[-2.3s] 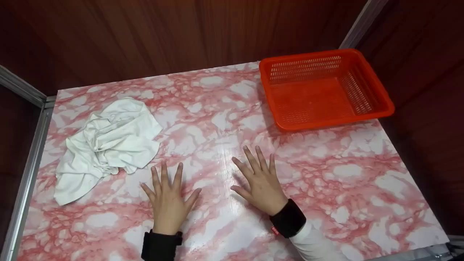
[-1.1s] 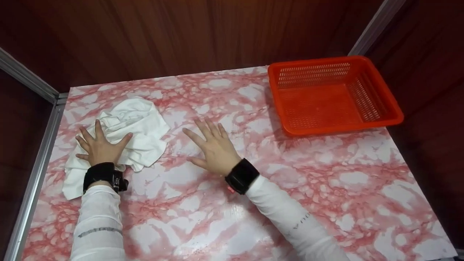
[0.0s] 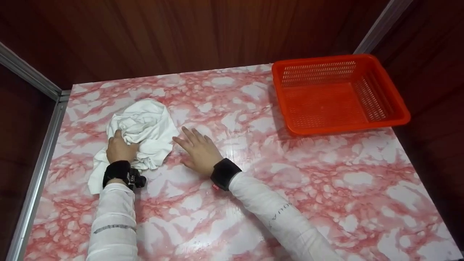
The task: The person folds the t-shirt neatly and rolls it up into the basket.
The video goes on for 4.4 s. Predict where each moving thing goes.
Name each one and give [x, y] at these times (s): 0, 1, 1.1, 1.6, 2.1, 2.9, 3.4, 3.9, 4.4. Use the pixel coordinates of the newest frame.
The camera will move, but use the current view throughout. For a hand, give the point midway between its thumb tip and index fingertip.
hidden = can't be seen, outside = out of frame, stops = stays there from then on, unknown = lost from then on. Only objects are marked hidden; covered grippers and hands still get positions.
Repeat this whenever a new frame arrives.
white t-shirt with robot arm print: [138, 139] [203, 145] [208, 146] [221, 158] [217, 158] [215, 158] [212, 153] [205, 152] [204, 161]
left hand: [133, 133] [202, 143] [209, 149] [179, 162] [176, 156] [174, 157] [150, 152] [121, 156] [121, 169]
right hand: [181, 147] [212, 142] [222, 146] [272, 146] [254, 141] [232, 147] [257, 134] [278, 123] [276, 158]

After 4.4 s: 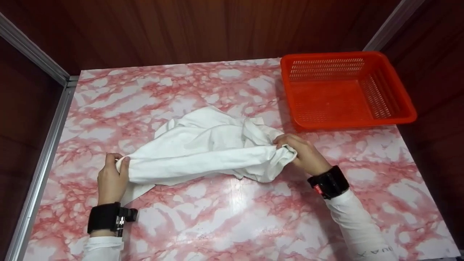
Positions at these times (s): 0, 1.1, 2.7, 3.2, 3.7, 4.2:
white t-shirt with robot arm print: [210, 150] [210, 154] [209, 158] [207, 160] stops
left hand: [129, 155] [108, 160] [110, 172] [104, 170] [126, 182] [118, 186]
right hand: [281, 150] [290, 133] [282, 184] [295, 167] [300, 156] [298, 168]

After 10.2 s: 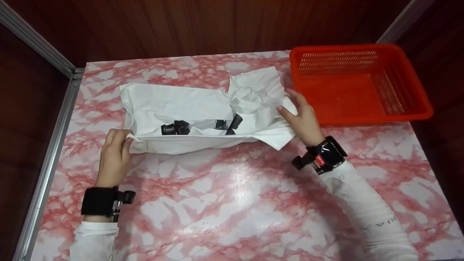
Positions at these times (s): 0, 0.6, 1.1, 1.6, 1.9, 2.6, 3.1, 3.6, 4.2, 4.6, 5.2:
white t-shirt with robot arm print: [208, 118] [207, 140] [208, 145] [207, 145] [208, 147] [210, 147] [211, 147] [213, 146] [215, 140] [215, 137] [214, 135]
left hand: [137, 135] [133, 168] [158, 162] [190, 131] [189, 130] [189, 126] [189, 126] [191, 125] [196, 115] unknown
right hand: [285, 98] [284, 178] [280, 161] [260, 137] [270, 138] [293, 141] [278, 131] [249, 113] [253, 99] [254, 95] [265, 95]

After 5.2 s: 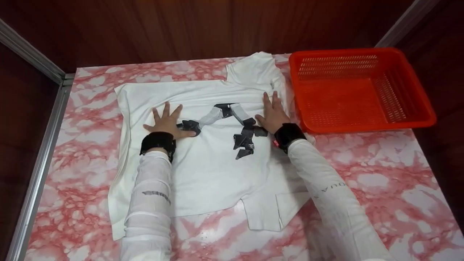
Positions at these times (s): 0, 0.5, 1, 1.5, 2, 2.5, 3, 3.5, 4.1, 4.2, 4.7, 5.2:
white t-shirt with robot arm print: [211, 144] [212, 146] [213, 146] [212, 145] [211, 144] [208, 142] [205, 144] [205, 144] [205, 144] [205, 144] [206, 146] [205, 154]
left hand: [193, 117] [189, 121] [181, 134] [179, 121] [177, 119] [176, 120] [173, 123] [161, 176] [145, 210] [142, 212] [120, 222] [100, 232]
right hand: [263, 102] [279, 120] [278, 124] [263, 110] [261, 104] unknown

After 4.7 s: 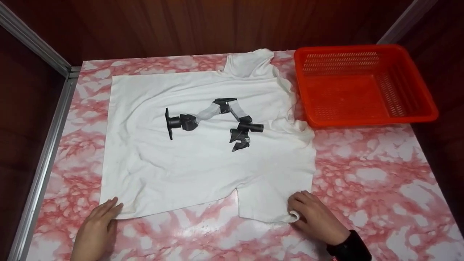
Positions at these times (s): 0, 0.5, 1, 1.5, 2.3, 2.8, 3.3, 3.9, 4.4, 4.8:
white t-shirt with robot arm print: [208, 139] [207, 146] [208, 143] [206, 130] [206, 123] [206, 123] [206, 122] [206, 127] [205, 135] [203, 142]
left hand: [123, 210] [104, 219] [98, 200] [97, 160] [151, 144] [161, 142] [156, 139] [151, 147] [150, 156] [149, 163]
right hand: [294, 214] [302, 223] [305, 194] [302, 139] [270, 134] [249, 127] [257, 124] unknown

